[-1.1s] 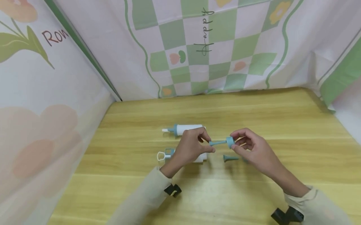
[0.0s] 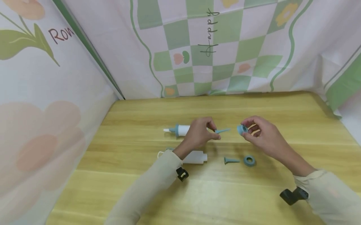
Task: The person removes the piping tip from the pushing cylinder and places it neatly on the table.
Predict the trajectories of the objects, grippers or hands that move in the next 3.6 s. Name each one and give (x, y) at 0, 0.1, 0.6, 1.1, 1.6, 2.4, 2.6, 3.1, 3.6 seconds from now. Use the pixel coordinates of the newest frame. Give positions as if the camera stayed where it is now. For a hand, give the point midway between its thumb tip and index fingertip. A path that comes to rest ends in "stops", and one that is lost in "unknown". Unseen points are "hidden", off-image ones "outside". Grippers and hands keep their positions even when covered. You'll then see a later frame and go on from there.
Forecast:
long blue piping tip: (222, 131) (223, 129) (225, 127) (229, 128) (230, 130) (230, 135) stops
left hand: (226, 135) (226, 133) (228, 131) (232, 131) (232, 133) (231, 134) (231, 133) (232, 133) (233, 123)

